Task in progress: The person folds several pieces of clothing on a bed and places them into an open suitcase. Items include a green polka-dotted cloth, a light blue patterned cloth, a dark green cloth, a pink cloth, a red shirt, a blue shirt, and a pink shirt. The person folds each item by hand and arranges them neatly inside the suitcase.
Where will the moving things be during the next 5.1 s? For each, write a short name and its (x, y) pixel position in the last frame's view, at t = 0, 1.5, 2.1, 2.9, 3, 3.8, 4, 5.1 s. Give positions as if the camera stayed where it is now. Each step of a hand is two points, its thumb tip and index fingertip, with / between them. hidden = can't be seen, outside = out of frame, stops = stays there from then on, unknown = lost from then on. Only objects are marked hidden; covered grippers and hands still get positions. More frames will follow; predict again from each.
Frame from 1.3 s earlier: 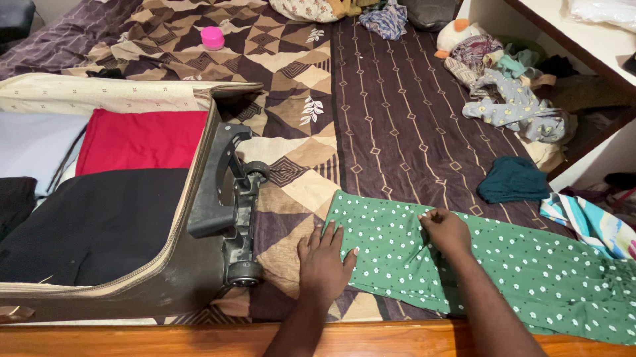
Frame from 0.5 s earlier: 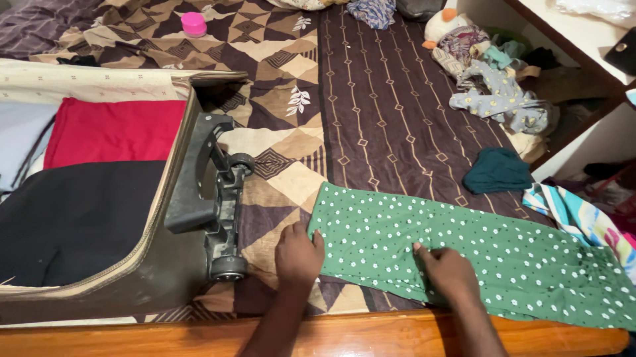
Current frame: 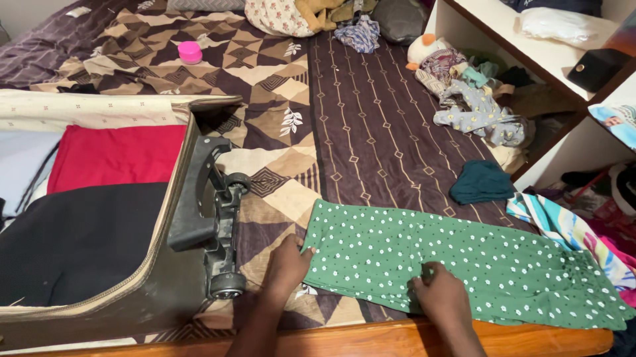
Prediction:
green polka-dotted pants: (455, 263) (424, 258) (401, 256) (387, 245) (384, 250) (440, 237) (439, 232) (445, 238)
left hand: (313, 247)/(301, 243) (304, 241)/(282, 208) (274, 223)/(256, 220) (259, 242)/(237, 229) (262, 253)/(252, 234) (358, 249)/(340, 192) (355, 238)/(344, 194) (394, 268)/(392, 256)
right hand: (416, 281)/(429, 268) (361, 243)/(384, 218) (525, 252)/(543, 272) (496, 225)/(514, 217) (463, 238)/(471, 230) (355, 236)/(344, 206) (390, 231)/(372, 196) (496, 243)/(502, 220)

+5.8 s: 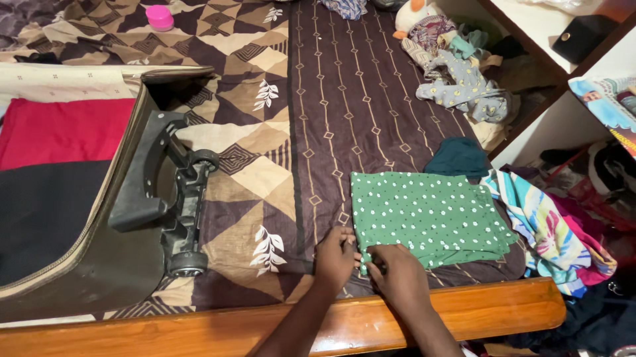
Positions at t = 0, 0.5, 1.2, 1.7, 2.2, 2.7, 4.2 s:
green polka-dotted pants: (427, 218) (427, 218) (428, 223) (427, 222) (426, 220) (428, 226) (100, 89)
left hand: (350, 242)/(353, 233) (361, 210)/(357, 213) (359, 213)/(354, 217) (369, 275)/(365, 265) (376, 286)/(369, 286) (390, 232)/(367, 202) outside
right hand: (369, 265)/(371, 251) (370, 272)/(370, 264) (369, 285)/(374, 283) (484, 251)/(485, 243) (495, 263)/(489, 252) (396, 225)/(410, 196) (194, 87)/(196, 46)

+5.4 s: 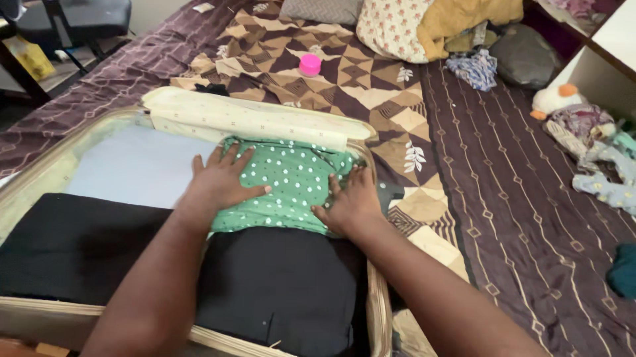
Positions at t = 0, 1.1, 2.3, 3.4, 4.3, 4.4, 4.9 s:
green polka-dotted pants: (286, 186) (257, 184) stops
light blue-gray pants with yellow print: (614, 183) (614, 183) (614, 183) (614, 183) (468, 278) (470, 281) (407, 312)
left hand: (267, 193)/(249, 148) (503, 306)/(479, 268) outside/(490, 331) (508, 296)/(491, 260) (485, 318)/(466, 288) (495, 347)/(478, 308) outside
right hand: (314, 208)/(335, 172) outside outside (622, 234)/outside outside outside/(532, 356) (503, 321)/(527, 328)

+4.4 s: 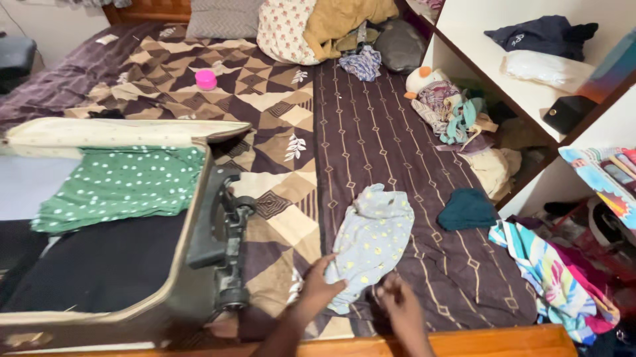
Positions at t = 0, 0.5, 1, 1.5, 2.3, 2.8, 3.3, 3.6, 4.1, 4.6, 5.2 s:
light blue-gray pants with yellow print: (370, 243) (317, 282) (288, 306) (300, 316) (395, 11) (345, 226) (348, 218) (347, 245) (324, 226) (327, 220) (336, 226)
left hand: (346, 282)/(336, 255) (255, 311)/(251, 306) (309, 291)/(288, 238) (312, 276)/(310, 269) outside (302, 299)/(285, 279) (304, 261)/(304, 265) (298, 316)/(294, 314) (324, 310)/(324, 320) (327, 297)/(333, 305) (335, 262)/(326, 253)
right hand: (381, 291)/(386, 286) (361, 263)/(385, 265) (297, 338)/(281, 322) outside outside (411, 308)/(409, 302) (414, 271)/(425, 257) (412, 319)/(434, 300) (331, 329)/(332, 317) (324, 335)/(334, 315) (377, 355)/(367, 334)

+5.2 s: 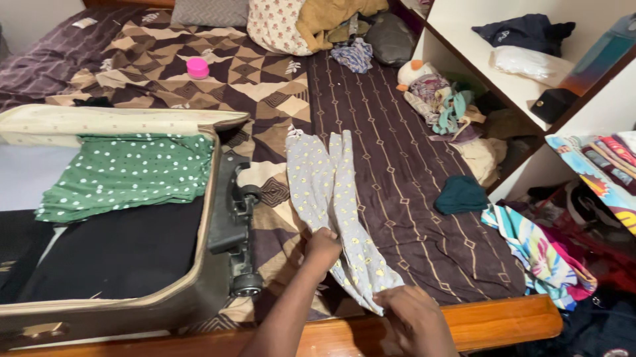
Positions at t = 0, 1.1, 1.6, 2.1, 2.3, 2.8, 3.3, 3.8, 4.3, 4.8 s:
light blue-gray pants with yellow print: (336, 213) (459, 254) (477, 191) (457, 143) (428, 154) (398, 232) (408, 232) stops
left hand: (342, 243)/(332, 235) (349, 169)/(352, 167) (278, 139)/(284, 142) (285, 128)/(278, 131) (273, 156)/(270, 155) (282, 244)/(275, 250) (296, 205)/(290, 206) (278, 226)/(268, 222) (272, 228)/(276, 221) (266, 230)/(269, 224)
right hand: (388, 319)/(381, 300) (462, 313)/(455, 308) (579, 224)/(572, 219) outside (601, 180)/(603, 176) (531, 274)/(532, 268) (429, 271)/(434, 266) (426, 266)/(432, 266) (427, 268)/(423, 259) (434, 271)/(432, 260)

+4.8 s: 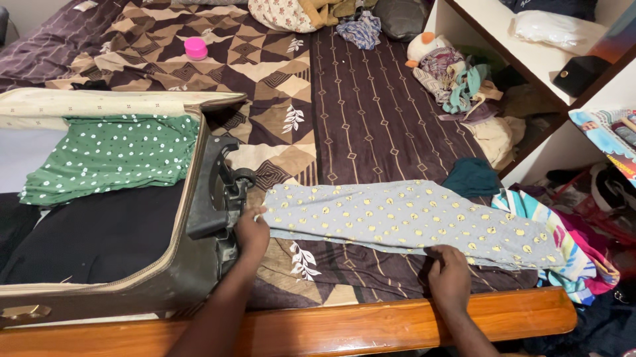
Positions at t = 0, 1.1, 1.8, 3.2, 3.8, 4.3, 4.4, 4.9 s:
light blue-gray pants with yellow print: (407, 220) (401, 220) (399, 221) (381, 223) (400, 215) (390, 230) (398, 228) (425, 226)
left hand: (261, 217)/(264, 211) (276, 191)/(271, 187) (275, 192)/(265, 190) (267, 186)/(250, 187) (256, 171)/(261, 164) (264, 231)/(259, 216) (270, 238)/(260, 215) (366, 223)/(351, 187)
right hand: (438, 261)/(437, 249) (426, 260)/(426, 258) (420, 192)/(421, 180) (498, 228)/(514, 217) (526, 206)/(536, 206) (464, 215)/(481, 205) (446, 230)/(465, 211) (421, 252)/(434, 239)

